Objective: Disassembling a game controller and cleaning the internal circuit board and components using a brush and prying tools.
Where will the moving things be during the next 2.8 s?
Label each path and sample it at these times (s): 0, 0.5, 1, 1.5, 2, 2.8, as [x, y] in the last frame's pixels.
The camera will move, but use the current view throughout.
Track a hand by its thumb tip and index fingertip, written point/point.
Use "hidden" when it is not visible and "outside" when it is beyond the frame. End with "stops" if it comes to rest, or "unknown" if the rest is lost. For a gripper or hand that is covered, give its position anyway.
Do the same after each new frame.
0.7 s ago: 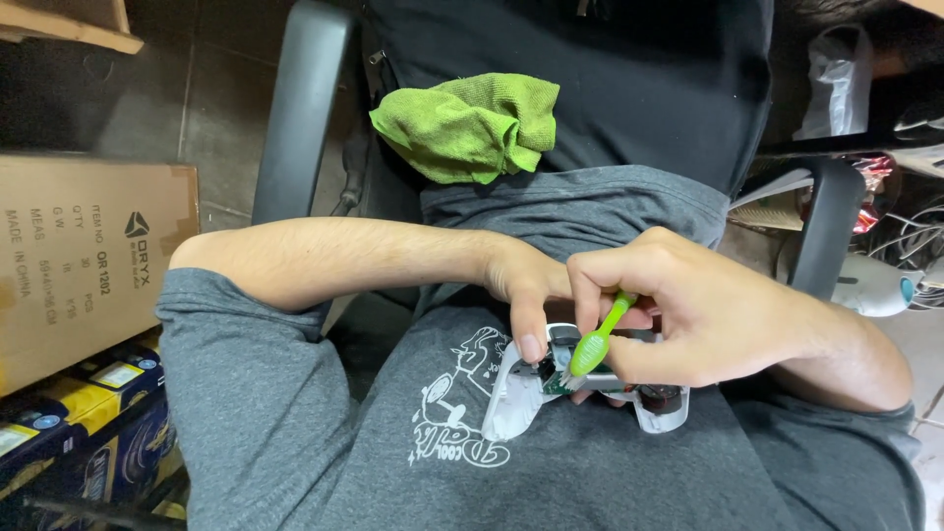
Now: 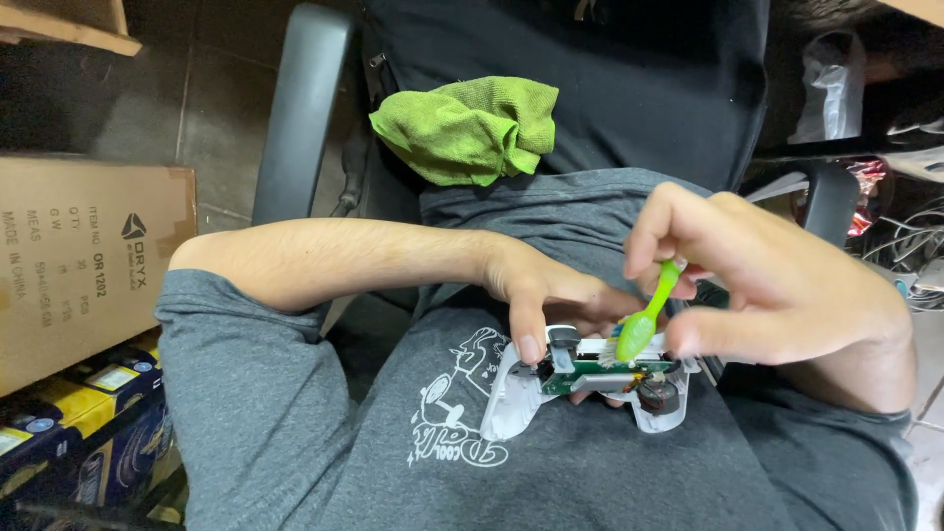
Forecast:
green toothbrush: [651, 313] [613, 304] [595, 299] [592, 303] [600, 268] [742, 153]
left hand: [532, 365]/[654, 366] [531, 360]/[672, 355] [529, 359]/[669, 352] [527, 361]/[649, 364] [529, 355]/[673, 353] [525, 342]/[691, 331]
right hand: [663, 320]/[644, 281] [615, 305]/[647, 270] [610, 313]/[639, 272] [607, 321]/[634, 277] [617, 272]/[651, 241] [732, 165]/[777, 133]

